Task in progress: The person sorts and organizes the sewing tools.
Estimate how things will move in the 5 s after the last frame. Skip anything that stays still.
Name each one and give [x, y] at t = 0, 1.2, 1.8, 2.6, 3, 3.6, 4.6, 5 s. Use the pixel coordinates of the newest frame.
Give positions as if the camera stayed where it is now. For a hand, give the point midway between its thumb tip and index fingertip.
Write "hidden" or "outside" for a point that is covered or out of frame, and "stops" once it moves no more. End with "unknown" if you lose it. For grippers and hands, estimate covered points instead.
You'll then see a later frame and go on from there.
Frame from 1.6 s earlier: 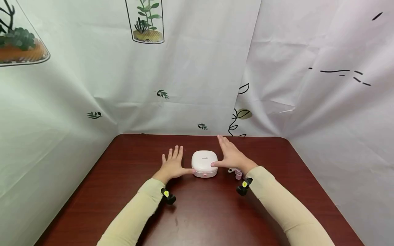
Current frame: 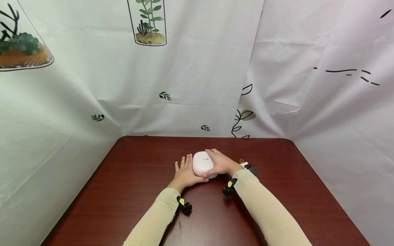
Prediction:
right hand: [201, 163] [200, 159] [199, 152] [204, 137] [206, 130] unknown

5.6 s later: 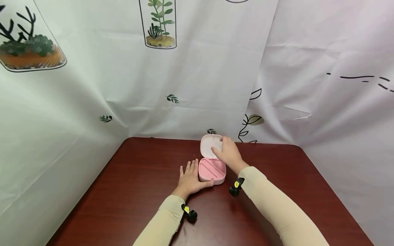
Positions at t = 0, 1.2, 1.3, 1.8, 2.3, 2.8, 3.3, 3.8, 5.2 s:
pink insert tray: [212, 169] [210, 167] [210, 167] [220, 159] [235, 153] [242, 151] [245, 149] [246, 153] [245, 155]
right hand: [214, 145] [209, 168] [209, 167] [219, 160] [235, 153] [242, 151] stops

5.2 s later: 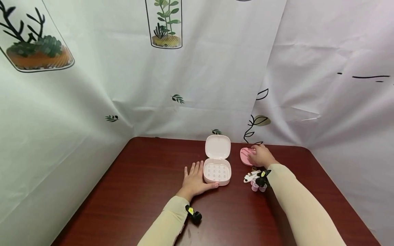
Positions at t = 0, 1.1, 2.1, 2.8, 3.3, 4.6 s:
gray-purple thread spool: [263, 189] [263, 189] [263, 186] [265, 185] [262, 177] [228, 163]
right hand: [250, 152] [254, 168] [262, 188] [263, 189] [261, 181] [226, 166]

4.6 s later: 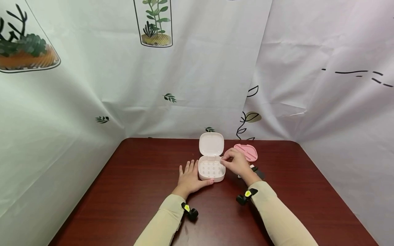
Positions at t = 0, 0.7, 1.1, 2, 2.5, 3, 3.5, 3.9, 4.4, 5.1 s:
gray-purple thread spool: [222, 160] [212, 164] [210, 165] stops
right hand: [220, 163] [209, 166] [206, 167] [206, 169] [208, 166] [236, 165] [250, 169] [253, 174] [251, 177] [255, 173]

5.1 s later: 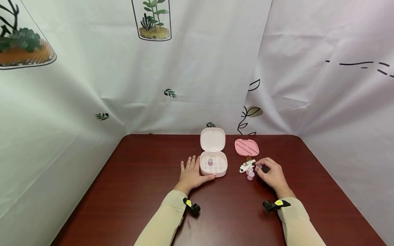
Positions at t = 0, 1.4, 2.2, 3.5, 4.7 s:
pink thread spool: [259, 167] [225, 157] [217, 159] stops
right hand: [257, 168] [221, 158] [213, 161] [212, 160] [245, 167]

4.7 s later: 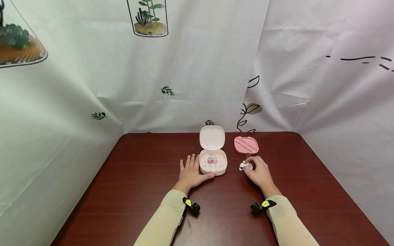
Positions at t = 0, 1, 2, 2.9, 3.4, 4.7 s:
light pink thread spool: [249, 167] [249, 166] [233, 158] [213, 163] stops
right hand: [244, 165] [244, 168] [229, 157] [209, 165] [207, 165] [212, 158]

